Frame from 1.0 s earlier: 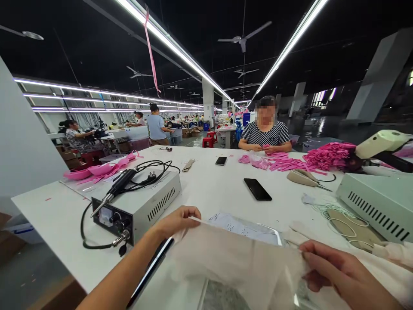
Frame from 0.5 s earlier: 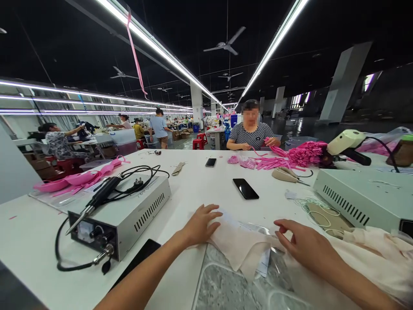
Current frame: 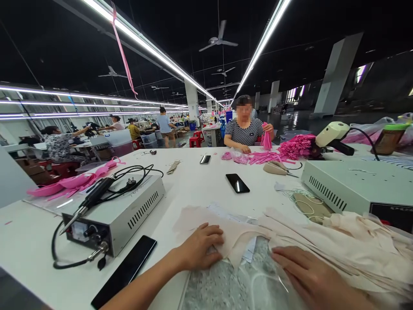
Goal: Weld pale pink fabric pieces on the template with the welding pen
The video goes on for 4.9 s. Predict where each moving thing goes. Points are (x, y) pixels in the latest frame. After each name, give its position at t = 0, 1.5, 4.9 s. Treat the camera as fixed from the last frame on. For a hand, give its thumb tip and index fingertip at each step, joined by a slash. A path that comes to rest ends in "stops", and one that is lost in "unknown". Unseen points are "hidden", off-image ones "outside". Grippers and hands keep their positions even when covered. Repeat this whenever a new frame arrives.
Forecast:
pale pink fabric piece: (226, 232) (223, 231) (218, 222)
left hand: (220, 261)/(224, 248) (237, 260)/(243, 260) (374, 269)/(353, 243)
right hand: (287, 267)/(270, 258) (250, 226)/(254, 222) outside

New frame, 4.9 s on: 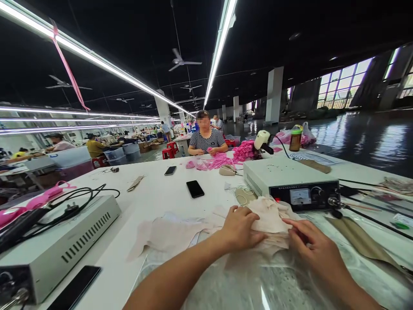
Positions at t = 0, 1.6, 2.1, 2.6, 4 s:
pale pink fabric piece: (268, 219) (262, 298) (252, 270) (249, 266) (250, 266)
right hand: (291, 227)/(281, 220) outside outside outside outside

